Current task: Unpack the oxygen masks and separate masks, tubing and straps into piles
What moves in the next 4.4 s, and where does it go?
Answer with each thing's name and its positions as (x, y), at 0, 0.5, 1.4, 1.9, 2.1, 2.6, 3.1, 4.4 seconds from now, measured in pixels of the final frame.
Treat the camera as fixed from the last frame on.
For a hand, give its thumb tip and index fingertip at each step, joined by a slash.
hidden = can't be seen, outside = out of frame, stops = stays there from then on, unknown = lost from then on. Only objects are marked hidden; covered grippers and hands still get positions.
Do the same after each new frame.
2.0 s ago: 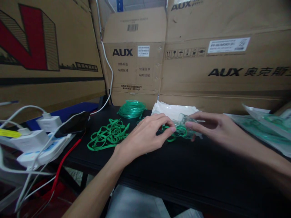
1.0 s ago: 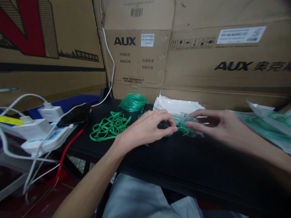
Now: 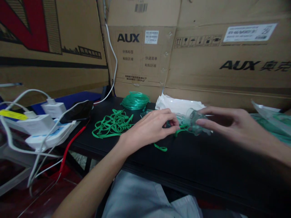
clear green oxygen mask: (196, 122) (194, 123) (191, 125) (215, 104) (204, 110) (197, 114) (201, 114) (190, 127)
green elastic strap: (170, 134) (167, 144) (174, 143) (178, 143) (178, 145) (180, 147) (182, 108) hidden
left hand: (179, 127)/(177, 129) (186, 130)/(182, 129) (185, 132)/(181, 132) (185, 136)/(183, 136) (180, 133)/(181, 131) (174, 143)/(176, 141) (175, 110)/(174, 112) (188, 118)/(186, 129)
right hand: (194, 125)/(192, 123) (193, 128)/(191, 125) (189, 130)/(189, 128) (209, 102)/(212, 106) (199, 110)/(203, 112) (193, 117)/(193, 116) (194, 115)/(194, 113) (192, 132)/(183, 123)

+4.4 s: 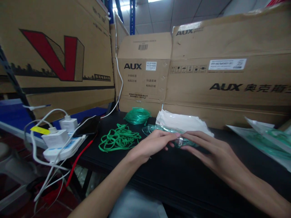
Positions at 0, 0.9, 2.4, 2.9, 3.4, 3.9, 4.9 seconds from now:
clear green oxygen mask: (186, 142) (184, 138) (195, 158) (197, 159) (198, 160) (194, 162) (196, 162)
metal nose clip: (181, 142) (180, 134) (191, 156) (193, 153) (194, 153) (192, 157) (184, 154)
left hand: (183, 134)/(183, 144) (183, 135)/(186, 139) (191, 153)/(186, 152) (199, 159)/(192, 160) (199, 160)/(192, 162) (196, 164)/(197, 153) (190, 164)/(188, 153)
right hand: (187, 147)/(179, 138) (181, 139)/(178, 130) (193, 156)/(188, 149) (195, 156)/(189, 148) (197, 157)/(190, 151) (193, 157)/(185, 152) (194, 160)/(189, 152)

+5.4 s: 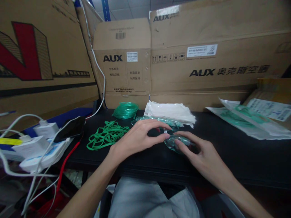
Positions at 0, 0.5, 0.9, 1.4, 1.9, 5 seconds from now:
clear green oxygen mask: (177, 143) (176, 143) (175, 144) (177, 142) (185, 118) hidden
metal nose clip: (165, 131) (140, 143) (138, 143) (137, 143) hidden hidden
left hand: (169, 137)/(170, 131) (148, 149)/(145, 145) (143, 149)/(145, 140) (142, 148)/(145, 140) (169, 123)/(169, 119) (170, 123)/(172, 119)
right hand: (175, 141)/(172, 137) (175, 141)/(172, 139) (174, 142)/(171, 139) (177, 139)/(174, 137) (185, 116)/(183, 113) unknown

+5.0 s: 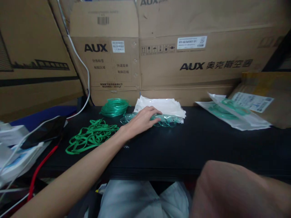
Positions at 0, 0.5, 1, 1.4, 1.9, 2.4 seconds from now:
white and clear plastic pouch: (233, 108) (233, 108) (233, 108) (224, 106) (236, 93) (173, 89)
left hand: (160, 119)/(161, 115) (166, 121)/(166, 118) (166, 131)/(167, 129) (170, 139)/(171, 137) (179, 132)/(179, 131) (175, 84)/(179, 92)

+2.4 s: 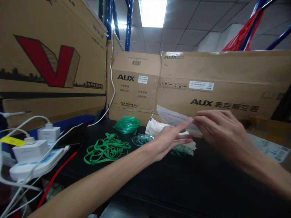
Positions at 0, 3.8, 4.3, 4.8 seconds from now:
white and clear plastic pouch: (191, 124) hidden (173, 136) (172, 134)
coil of green tubing: hidden hidden (202, 184) (191, 183)
clear green oxygen mask: hidden hidden (179, 166) (175, 160)
green elastic strap: hidden hidden (193, 186) (184, 185)

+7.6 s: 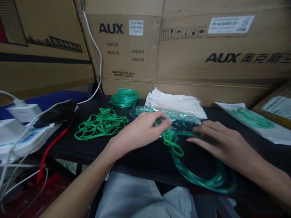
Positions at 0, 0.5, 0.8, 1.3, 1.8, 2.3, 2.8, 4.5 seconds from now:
coil of green tubing: (202, 160) (200, 162) (217, 161) (191, 128) (161, 91) (160, 98) (141, 90) (118, 93)
clear green oxygen mask: (165, 128) (160, 132) (164, 136) (162, 141) (162, 141) (162, 141) (162, 141) (168, 133)
green elastic strap: (172, 144) (171, 141) (174, 142) (178, 137) (178, 137) (178, 137) (178, 137) (182, 137)
left hand: (171, 121)/(169, 123) (171, 124)/(168, 127) (171, 124)/(166, 129) (183, 117)/(172, 109) (142, 88)/(143, 79) (144, 90)/(143, 82) (124, 79)/(130, 87) (164, 136)/(164, 128)
right hand: (191, 142)/(191, 136) (204, 142)/(205, 146) (212, 133)/(206, 136) unknown

